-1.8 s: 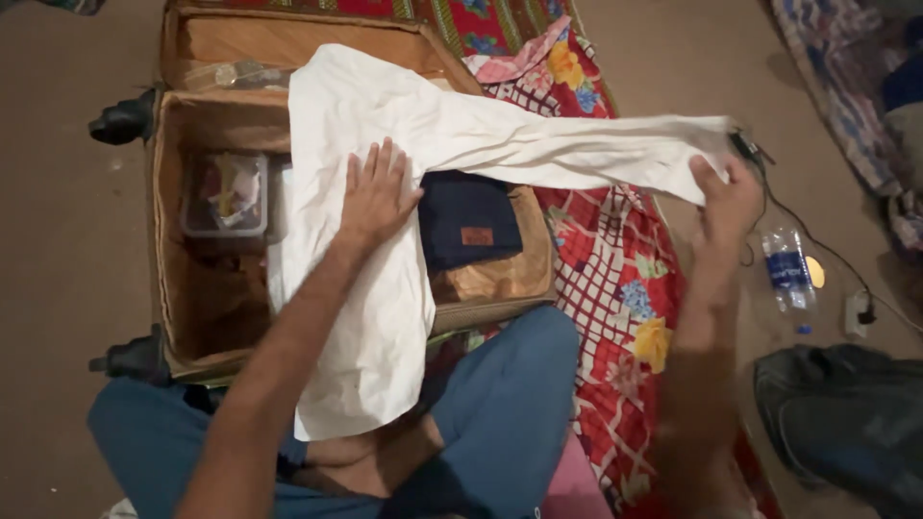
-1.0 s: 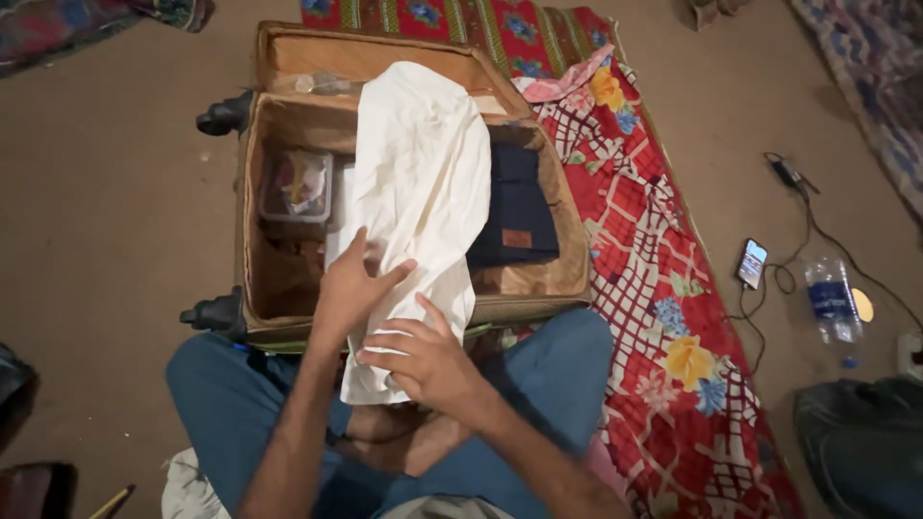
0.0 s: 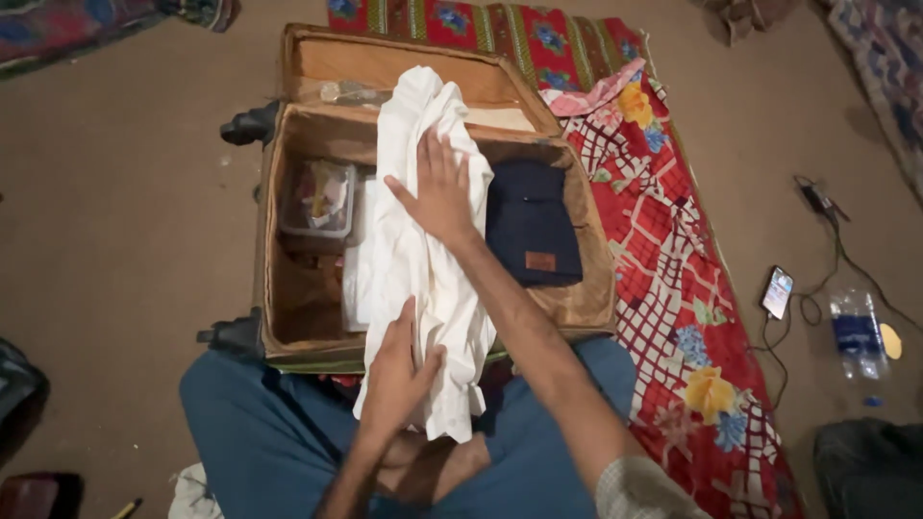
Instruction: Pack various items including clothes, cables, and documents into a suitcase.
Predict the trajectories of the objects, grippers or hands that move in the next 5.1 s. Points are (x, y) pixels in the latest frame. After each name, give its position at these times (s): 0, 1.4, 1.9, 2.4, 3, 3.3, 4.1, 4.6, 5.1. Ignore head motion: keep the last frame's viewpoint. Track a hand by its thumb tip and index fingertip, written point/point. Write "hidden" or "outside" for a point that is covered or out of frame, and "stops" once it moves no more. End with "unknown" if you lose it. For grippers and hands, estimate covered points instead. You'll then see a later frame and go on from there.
white shirt: (425, 257) (424, 286) (426, 315) (424, 351) (426, 248) (412, 243) (419, 256) (422, 259) (419, 265)
left hand: (436, 347)/(406, 295) (413, 441)/(418, 405) (383, 497)/(399, 472) (473, 308)/(486, 294) (358, 205)/(415, 216) (393, 223)/(401, 224) (402, 207)/(399, 176) (418, 231)/(404, 191) (412, 243)/(411, 201)
right hand: (389, 181)/(426, 135) (436, 427)/(439, 409) outside/(436, 500) outside/(441, 518) (454, 176)/(429, 147) (412, 146)/(412, 153) (423, 212)/(418, 175) (423, 234)/(423, 193) (441, 337)/(409, 308)

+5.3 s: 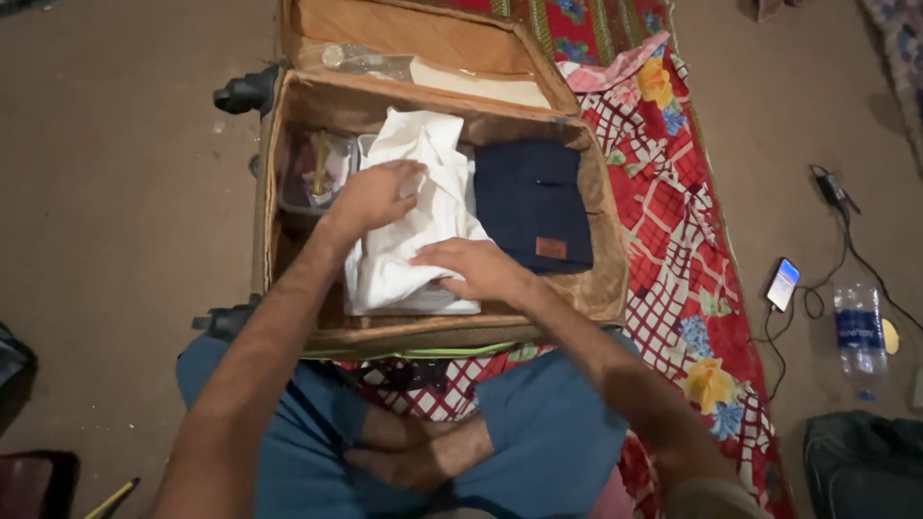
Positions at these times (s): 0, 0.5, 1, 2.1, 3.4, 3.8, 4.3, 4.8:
white shirt: (418, 223) (442, 219) (425, 197) (415, 209) (598, 264) (565, 284) (579, 277) (541, 302)
left hand: (410, 200)/(419, 164) (407, 207)/(424, 198) (410, 181)/(395, 179) (387, 210)/(352, 236) (541, 286)/(525, 256) (533, 317)/(526, 317) (569, 299)/(555, 259) (499, 303)/(507, 293)
right hand: (446, 284)/(414, 261) (457, 199)/(446, 177) (431, 174)/(434, 145) (387, 214)/(398, 174) (558, 288)/(571, 252) (575, 318)/(586, 286) (565, 318)/(572, 294) (553, 299)/(549, 292)

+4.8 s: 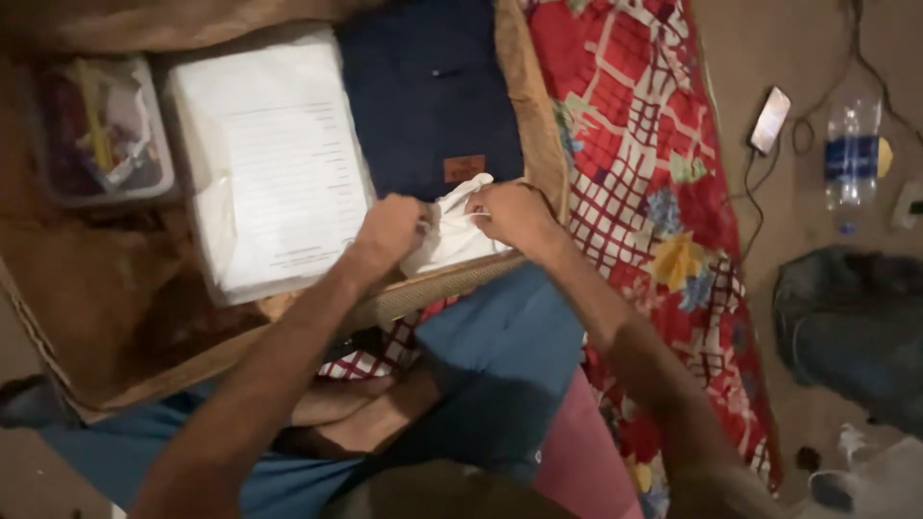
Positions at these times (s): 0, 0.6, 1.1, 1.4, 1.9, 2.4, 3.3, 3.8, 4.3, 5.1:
white shirt: (456, 228) (465, 232) (446, 240) (458, 382) stops
light blue button-up shirt: hidden hidden outside outside outside outside outside (40, 308) (273, 383) (282, 338)
left hand: (414, 235)/(422, 220) (432, 220)/(439, 204) (427, 236)/(423, 221) (213, 343)/(205, 322) outside outside unknown
right hand: (473, 218)/(468, 209) (483, 204)/(472, 188) (457, 213)/(469, 199) (303, 303)/(296, 290) (11, 449)/(62, 424) outside outside (520, 339)/(559, 250) (401, 377)/(402, 358) (359, 266)/(353, 256)

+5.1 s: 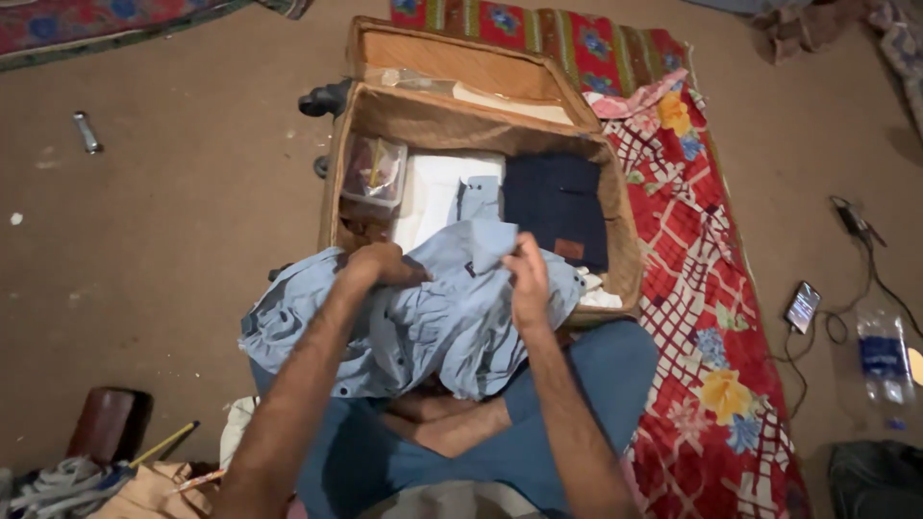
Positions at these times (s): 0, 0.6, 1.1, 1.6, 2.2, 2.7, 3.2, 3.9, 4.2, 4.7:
light blue button-up shirt: (418, 310) (462, 286) (575, 110) (551, 99) (523, 179) (511, 133) (631, 87) (474, 329) stops
left hand: (427, 276)/(392, 267) (425, 195)/(417, 187) unknown
right hand: (507, 258)/(505, 251) (628, 231)/(646, 214) outside outside (614, 153)/(630, 121) outside (808, 139)/(736, 144) (516, 505)/(502, 495) (516, 514)/(502, 508) outside

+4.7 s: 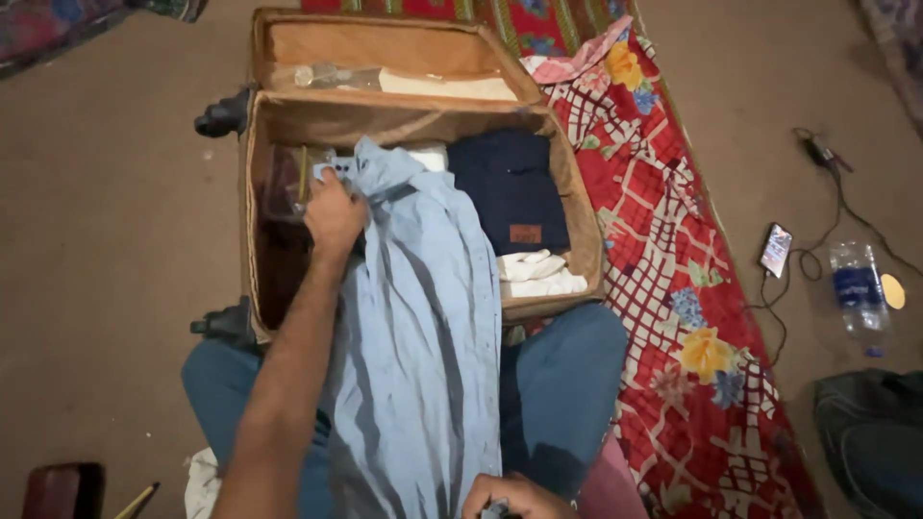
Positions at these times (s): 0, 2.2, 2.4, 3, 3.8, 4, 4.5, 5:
light blue button-up shirt: (421, 324) (459, 314) (463, 302) (442, 215) (424, 230) (427, 238) (430, 221) (431, 228)
left hand: (365, 195)/(333, 174) (515, 505)/(519, 414) (507, 466)/(522, 426) (405, 183)/(368, 149) (423, 308)/(424, 252) (421, 297)/(424, 262) (430, 281)/(432, 239) (424, 287)/(426, 256)

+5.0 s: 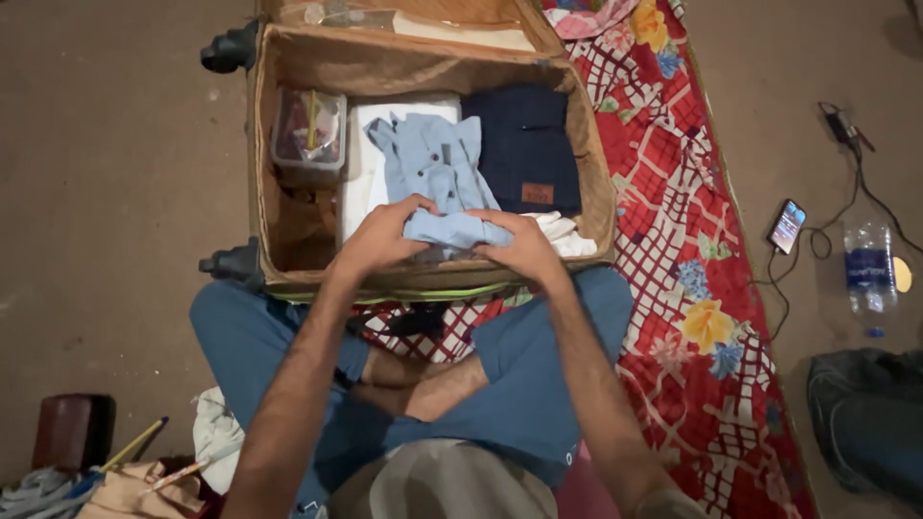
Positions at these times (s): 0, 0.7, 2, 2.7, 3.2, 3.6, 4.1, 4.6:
light blue button-up shirt: (438, 180) (427, 129) (425, 133) (473, 213) (494, 254) (502, 247) (498, 241) (421, 342)
left hand: (431, 241)/(433, 209) (400, 108)/(367, 83) (400, 226)/(417, 164) (461, 266)/(468, 232) (479, 237)/(475, 246) (491, 247)/(475, 242) (470, 251)/(458, 227) outside
right hand: (478, 252)/(471, 212) (447, 114)/(456, 75) (433, 220)/(422, 157) (502, 257)/(492, 237) (504, 242)/(501, 240) (518, 246)/(520, 243) (525, 240)/(539, 241) (171, 514)/(149, 496)

